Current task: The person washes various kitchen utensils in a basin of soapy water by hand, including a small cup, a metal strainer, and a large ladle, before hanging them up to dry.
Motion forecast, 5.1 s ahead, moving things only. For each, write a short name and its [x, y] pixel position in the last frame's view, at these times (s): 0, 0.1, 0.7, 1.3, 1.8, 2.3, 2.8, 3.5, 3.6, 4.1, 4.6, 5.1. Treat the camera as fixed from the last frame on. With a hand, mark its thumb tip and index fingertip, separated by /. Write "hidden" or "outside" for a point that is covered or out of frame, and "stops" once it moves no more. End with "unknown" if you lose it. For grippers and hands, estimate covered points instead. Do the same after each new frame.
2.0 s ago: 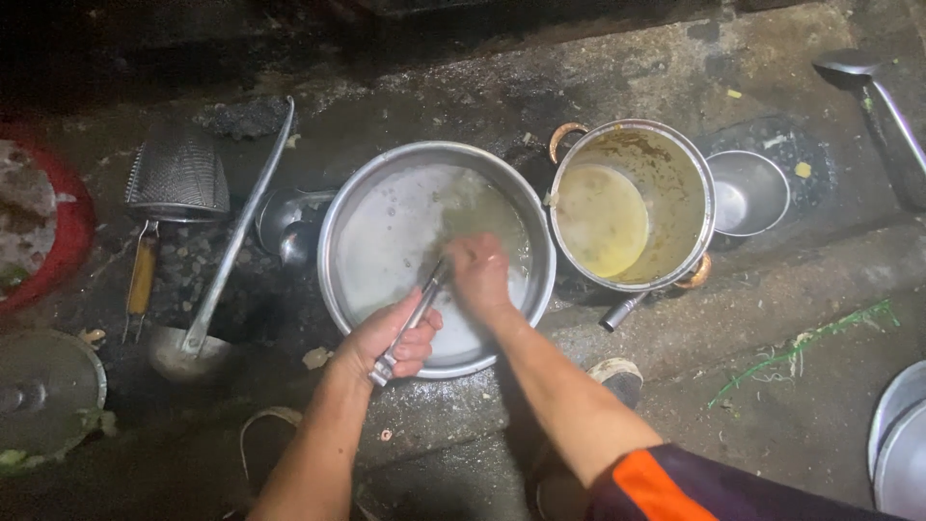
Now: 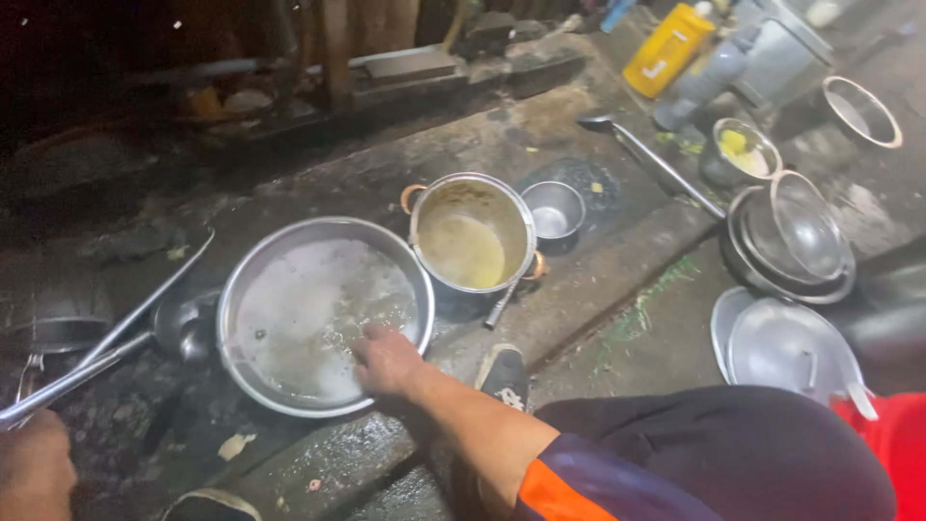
large steel dipper ladle with tubular handle: [551, 211] [551, 211] [551, 211] [552, 214] [549, 203] [577, 162] [380, 172] [319, 270] [319, 268] [302, 301] [311, 292] [334, 272]
yellowish scrubbing cloth: [362, 330] [361, 333] [367, 320] [367, 320] [346, 325] [369, 340] [327, 320] [365, 325] [365, 325] [352, 330] [355, 299] hidden
left hand: [67, 454]/[45, 453] [93, 396]/[64, 417] [399, 350]/[390, 348] [404, 363]/[395, 367] [397, 339]/[377, 316] [377, 325]/[363, 335] [324, 284]/[312, 295] [359, 331]/[340, 275] [351, 311]/[343, 282] [293, 284]/[281, 279] [319, 281]/[308, 272] [335, 254]/[317, 264]
right hand: [358, 364]/[357, 362] [363, 359]/[361, 365] [521, 250]/[519, 235] [507, 304]/[512, 310] [526, 296]/[525, 304] [558, 250]/[542, 258] [443, 319]/[432, 325] [387, 344]/[386, 370] [369, 331]/[364, 368] [318, 377]/[337, 349] [362, 311]/[366, 309] [323, 294]/[332, 288]

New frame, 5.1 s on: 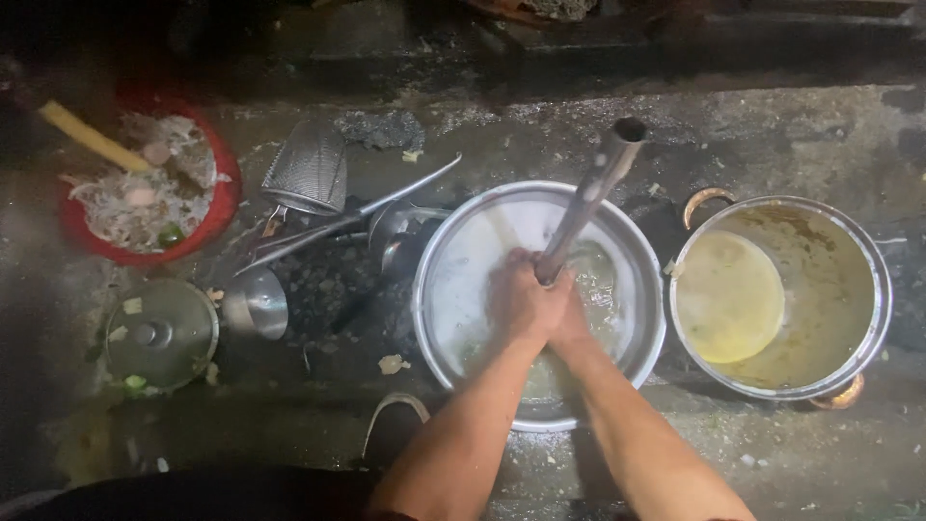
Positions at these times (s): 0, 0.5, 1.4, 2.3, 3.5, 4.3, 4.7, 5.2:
large steel dipper ladle with tubular handle: [550, 263] [545, 258] [541, 276] [539, 309] [557, 300] [543, 293] [538, 290] [566, 286]
yellowish scrubbing cloth: hidden hidden [559, 310] [561, 286] [558, 289] [556, 286] [572, 287] hidden
left hand: [570, 271]/[541, 263] [576, 266]/[553, 257] [571, 276]/[556, 262] [553, 269]/[533, 276] [554, 267]/[524, 292] [543, 257]/[506, 274] [543, 263]/[516, 278] [570, 260]/[536, 270]
right hand: [528, 287]/[538, 278] [543, 289]/[542, 276] [525, 332]/[526, 338] [539, 279]/[535, 281] [546, 302]/[540, 298] [527, 292]/[522, 292] [532, 296]/[531, 300] [528, 316]/[532, 329]

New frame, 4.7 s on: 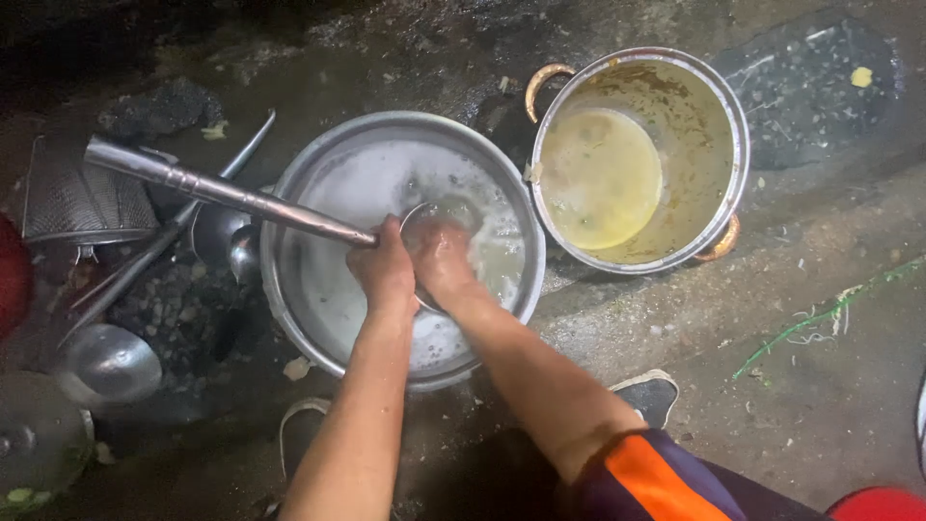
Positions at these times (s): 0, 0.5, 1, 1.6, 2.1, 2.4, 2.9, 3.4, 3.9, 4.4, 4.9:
large steel dipper ladle with tubular handle: [414, 239] [438, 226] [453, 228] [470, 232] [464, 239] [467, 236] [456, 219] [384, 264] [414, 352] [463, 405] [478, 382]
yellowish scrubbing cloth: [446, 224] hidden hidden [471, 298] [466, 312] [469, 314] [461, 297] [454, 279] [480, 353] [527, 420] [435, 386]
left hand: [405, 210]/[389, 233] [428, 198]/[403, 219] [440, 207]/[421, 228] [441, 203]/[441, 231] [443, 211]/[441, 238] [435, 213]/[437, 238] [466, 219]/[444, 224] [385, 201]/[340, 197] [419, 284]/[360, 268] [487, 345]/[460, 338] [501, 326]/[467, 320]
right hand: [415, 246]/[418, 250] [421, 267]/[431, 278] [444, 275]/[446, 278] [471, 277]/[474, 284] [458, 285]/[464, 292] [460, 303]/[462, 308] [458, 305]/[456, 310] [463, 274]/[457, 277] [471, 352]/[481, 324] [511, 413]/[533, 371] [438, 399]/[437, 383]

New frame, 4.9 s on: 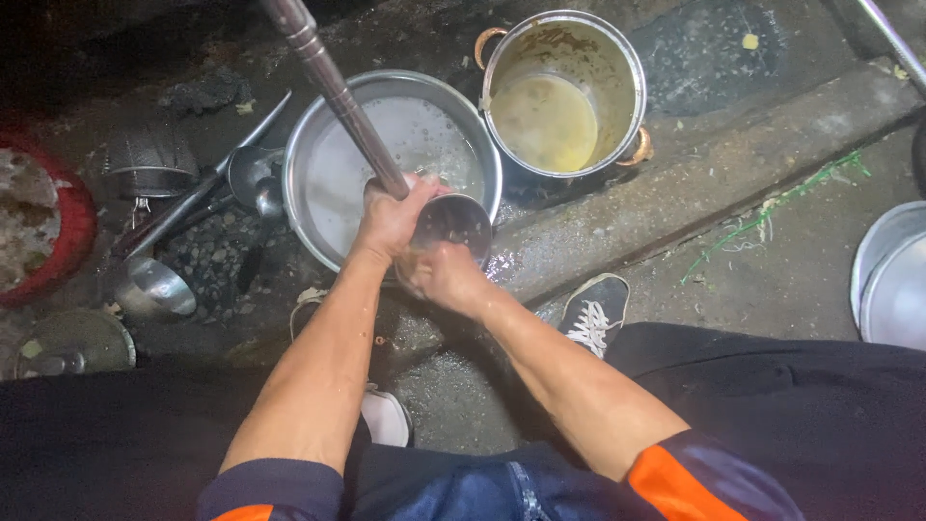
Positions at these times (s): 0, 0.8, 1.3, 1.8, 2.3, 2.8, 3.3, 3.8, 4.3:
large steel dipper ladle with tubular handle: [441, 234] [443, 233] [389, 223] [409, 214] [404, 224] [384, 215] [386, 211] [429, 198] [434, 238]
yellowish scrubbing cloth: [415, 271] [418, 278] [445, 246] [431, 177] stops
grey steel wool scourer: [205, 91] [205, 91] [205, 91] [205, 91] [205, 91] [207, 85] [179, 38] [351, 230] [435, 252]
left hand: [451, 177]/[431, 191] [451, 178]/[437, 193] [386, 163]/[369, 178] [397, 145]/[371, 161] [220, 103]/[214, 103] [211, 107]/[208, 100] [191, 68]/[159, 44] [354, 203]/[328, 174] [406, 196]/[366, 194]
right hand: [418, 280]/[418, 274] [423, 280]/[414, 283] [448, 239]/[439, 232] [424, 229]/[430, 218] [422, 214]/[422, 210] [403, 204]/[393, 202] [406, 206]/[404, 202] [459, 205]/[471, 196] [466, 243]/[470, 232]

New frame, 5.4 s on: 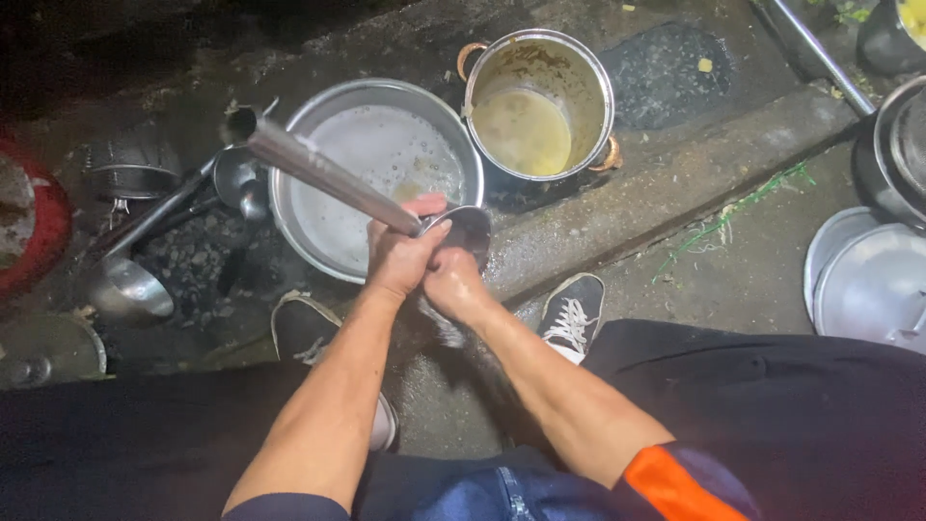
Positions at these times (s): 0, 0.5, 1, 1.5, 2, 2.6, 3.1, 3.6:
large steel dipper ladle with tubular handle: [451, 234] [442, 224] [455, 226] [451, 214] [449, 229] [444, 229] [442, 229] [436, 226]
grey steel wool scourer: [449, 321] [449, 306] [459, 318] [448, 297] [445, 257] [447, 260] [442, 318] [445, 305]
left hand: [456, 216]/[442, 200] [439, 216]/[427, 202] [447, 214]/[431, 201] [443, 209]/[430, 195] [436, 213]/[425, 198] [441, 213]/[430, 197] [433, 202]/[422, 193] [404, 186]/[416, 198]
right hand: [425, 278]/[427, 279] [423, 267]/[422, 270] [427, 268]/[428, 275] [418, 263]/[418, 266] [431, 275]/[425, 268] [441, 272]/[434, 261] [409, 269]/[402, 262] [400, 262]/[392, 251]

